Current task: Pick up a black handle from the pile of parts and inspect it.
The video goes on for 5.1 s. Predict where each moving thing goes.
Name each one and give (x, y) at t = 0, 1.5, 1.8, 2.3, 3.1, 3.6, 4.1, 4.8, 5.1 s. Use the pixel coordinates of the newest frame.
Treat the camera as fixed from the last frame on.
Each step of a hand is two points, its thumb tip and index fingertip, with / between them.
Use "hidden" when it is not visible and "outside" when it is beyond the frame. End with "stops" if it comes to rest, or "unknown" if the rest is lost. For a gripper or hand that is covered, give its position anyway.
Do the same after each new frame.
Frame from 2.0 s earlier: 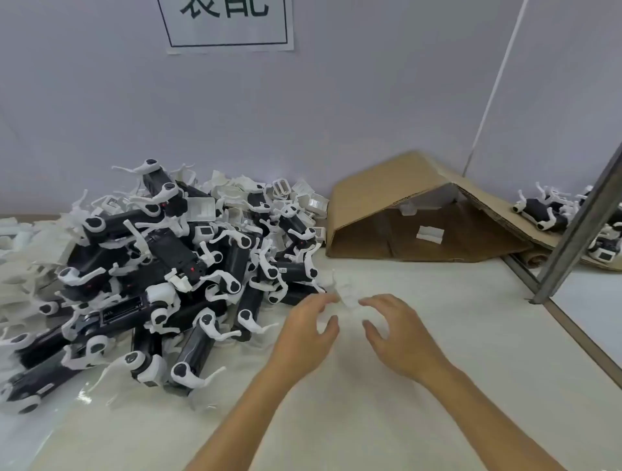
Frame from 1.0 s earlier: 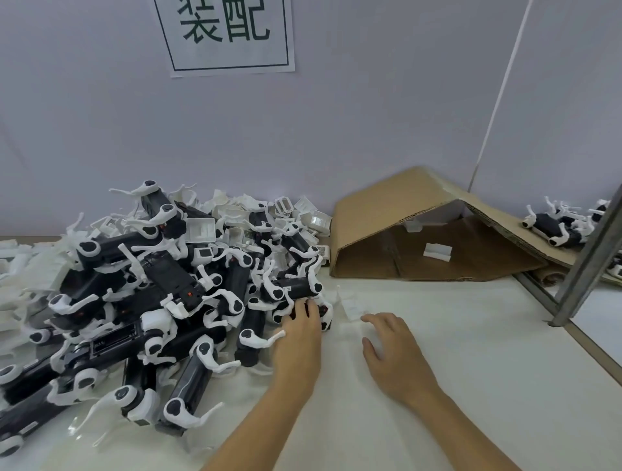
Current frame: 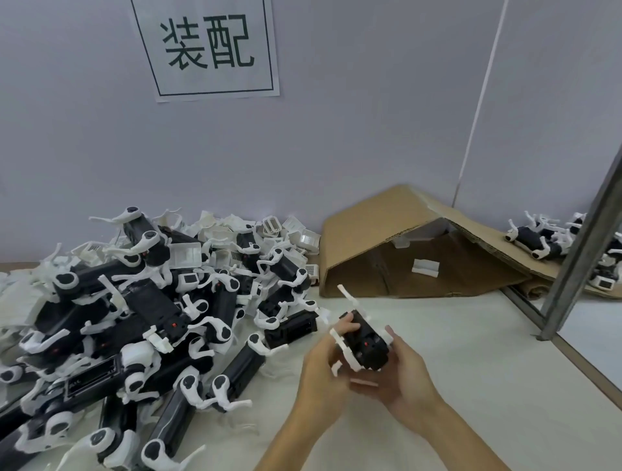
black handle with white legs: (363, 342) (342, 328) (343, 327) (346, 315) (346, 314) (368, 323) (367, 323) (316, 314) (333, 309)
left hand: (347, 373)/(359, 331) (335, 327)/(346, 320) (336, 326)/(349, 320) (338, 311)/(352, 308) (343, 310)/(354, 307) (360, 340)/(364, 330) (360, 339)/(365, 321) (323, 302)/(329, 306) (331, 309)/(336, 299)
right hand: (381, 328)/(349, 331) (335, 357)/(350, 325) (335, 362)/(351, 325) (336, 344)/(343, 325) (335, 346)/(344, 321) (355, 331)/(372, 296) (349, 328)/(378, 291) (333, 348)/(331, 327) (333, 342)/(354, 309)

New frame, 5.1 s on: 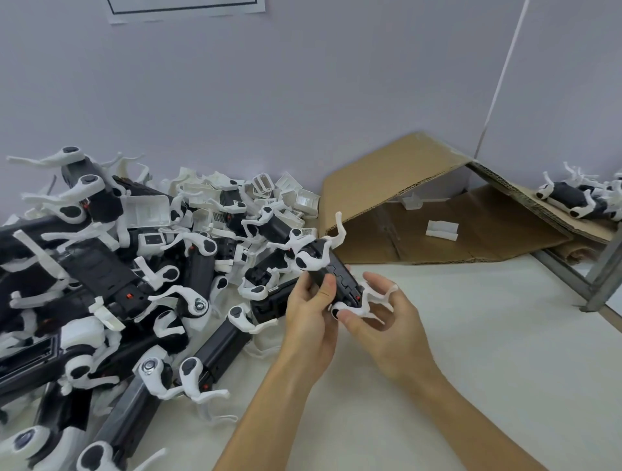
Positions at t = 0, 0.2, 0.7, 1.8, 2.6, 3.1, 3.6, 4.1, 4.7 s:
black handle with white legs: (333, 275) (336, 278) (332, 279) (325, 278) (333, 277) (338, 280) (338, 278) (337, 278) (318, 286)
left hand: (331, 275)/(338, 264) (333, 279)/(345, 272) (331, 281)/(334, 271) (315, 274)/(329, 262) (329, 276)/(339, 265) (333, 280)/(341, 267) (333, 277)/(340, 266) (332, 279)/(337, 264) (337, 273)/(338, 274)
right hand: (333, 316)/(359, 275) (336, 316)/(363, 278) (345, 314)/(372, 258) (353, 315)/(339, 304) (354, 311)/(337, 311) (352, 312)/(339, 316) (356, 310)/(343, 314) (356, 315)/(339, 311) (393, 283)/(368, 279)

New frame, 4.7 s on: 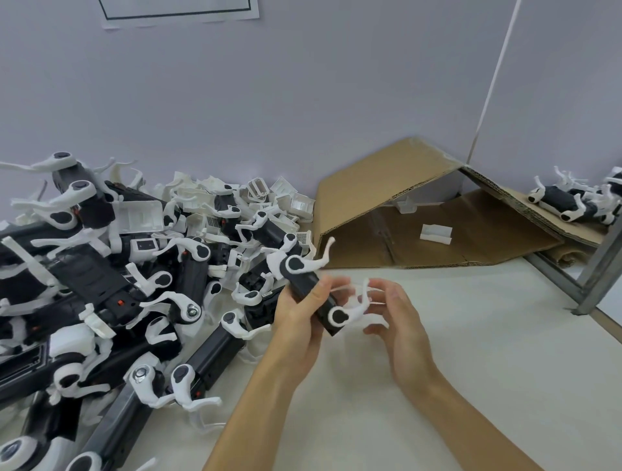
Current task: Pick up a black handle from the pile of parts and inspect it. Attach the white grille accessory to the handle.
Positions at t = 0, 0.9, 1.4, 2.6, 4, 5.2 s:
black handle with white legs: (311, 291) (316, 285) (320, 285) (339, 291) (336, 288) (312, 269)
white grille cover: hidden (350, 289) (371, 280) (339, 298) (336, 289) (315, 268)
left hand: (330, 278)/(332, 279) (327, 279)/(318, 274) (316, 283)/(326, 271) (331, 275)/(347, 279) (337, 292)/(346, 271) (317, 271)/(315, 263)
right hand: (386, 288)/(362, 284) (333, 295)/(357, 272) (377, 275)/(363, 265) (346, 275)/(323, 281) (336, 287)/(328, 272) (307, 305)/(325, 254)

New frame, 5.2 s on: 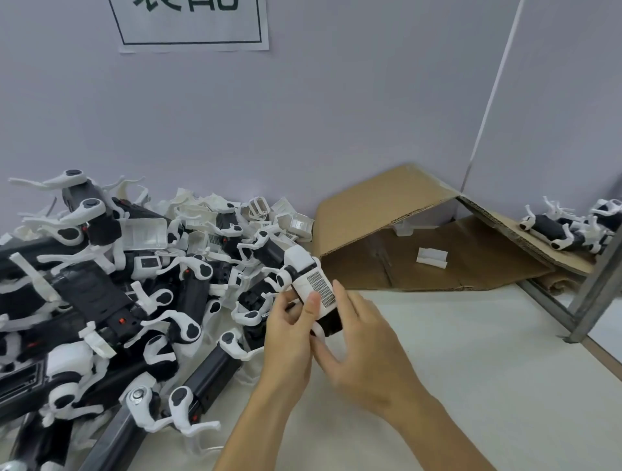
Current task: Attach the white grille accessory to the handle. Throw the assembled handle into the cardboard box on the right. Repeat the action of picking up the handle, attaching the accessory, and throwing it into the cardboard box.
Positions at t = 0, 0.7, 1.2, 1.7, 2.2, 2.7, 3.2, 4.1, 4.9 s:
black handle with white legs: (313, 290) (381, 167) (510, 213) stops
black handle with white legs: (256, 332) (256, 332) (256, 332) (256, 332) (311, 293) (312, 286) (285, 283) (287, 274) (306, 283)
left hand: (318, 293)/(316, 285) (307, 301)/(312, 274) (308, 303)/(324, 298) (299, 288)/(311, 278) (303, 293)/(306, 296) (316, 288)/(314, 282) (288, 282)/(295, 277) (284, 270)/(296, 259) (301, 288)/(309, 273)
right hand: (308, 328)/(326, 276) (389, 159)/(376, 153) (336, 262)/(322, 258) (316, 300)/(303, 294) (321, 287)/(320, 276) (355, 270)/(348, 249) (317, 251)/(300, 245) (326, 255)/(308, 254) (300, 316)/(299, 281)

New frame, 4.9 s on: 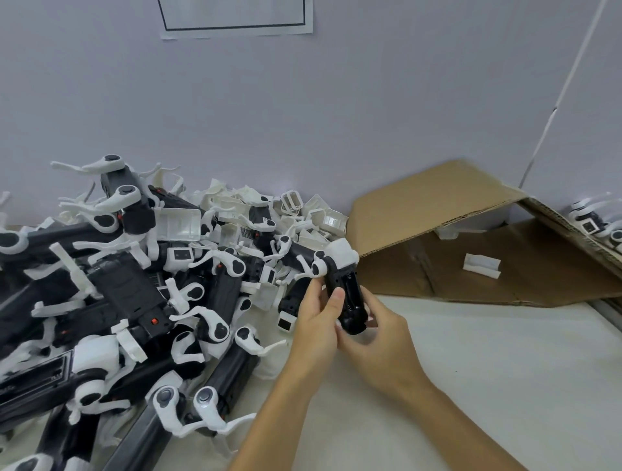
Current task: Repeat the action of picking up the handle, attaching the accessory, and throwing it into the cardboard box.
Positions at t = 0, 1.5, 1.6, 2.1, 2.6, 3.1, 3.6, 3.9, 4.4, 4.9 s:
black handle with white legs: (346, 287) (325, 293) (329, 285) (341, 283) (335, 284) (371, 286) (354, 286) (337, 281) (343, 287) (345, 286)
left hand: (337, 291)/(348, 275) (340, 269)/(333, 277) (326, 267)/(336, 265) (324, 281)/(336, 270) (335, 286)/(331, 271) (376, 313)/(379, 291) (353, 292)/(352, 273) (332, 275)/(336, 267) (339, 285)/(344, 274) (339, 286)/(342, 275)
right hand: (336, 322)/(337, 284) (403, 293)/(390, 278) (397, 294)/(385, 280) (336, 328)/(362, 280) (332, 331)/(352, 280) (352, 302)/(380, 267) (365, 296)/(369, 253) (380, 293)/(348, 288) (352, 313)/(343, 321) (357, 322)/(351, 326)

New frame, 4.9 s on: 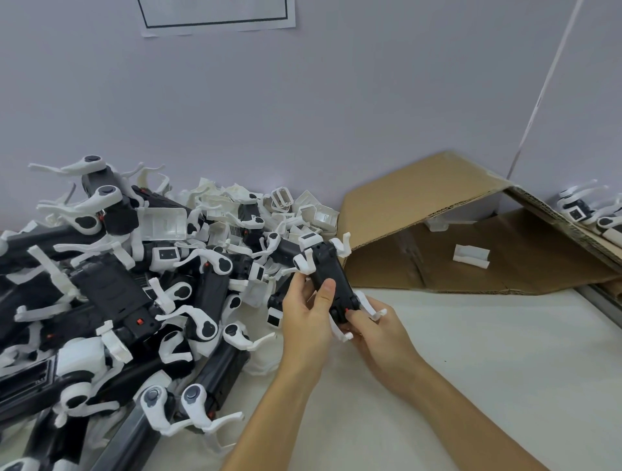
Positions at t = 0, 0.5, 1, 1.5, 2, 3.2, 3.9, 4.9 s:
black handle with white legs: (330, 280) (329, 280) (329, 280) (329, 280) (332, 267) (313, 279) (320, 281) (321, 289)
white grille cover: hidden hidden hidden hidden hidden hidden (356, 229) (355, 286)
left hand: (327, 281)/(330, 270) (325, 281)/(326, 269) (327, 280)/(326, 266) (326, 279)/(326, 267) (325, 267)/(339, 271) (307, 269)/(321, 270) (315, 270)/(327, 275) (354, 285)/(342, 272)
right hand: (345, 315)/(339, 320) (345, 316)/(334, 317) (344, 306)/(326, 304) (345, 314)/(332, 312) (354, 302)/(352, 280) (322, 261)/(326, 252) (354, 251)/(356, 215) (351, 314)/(352, 266)

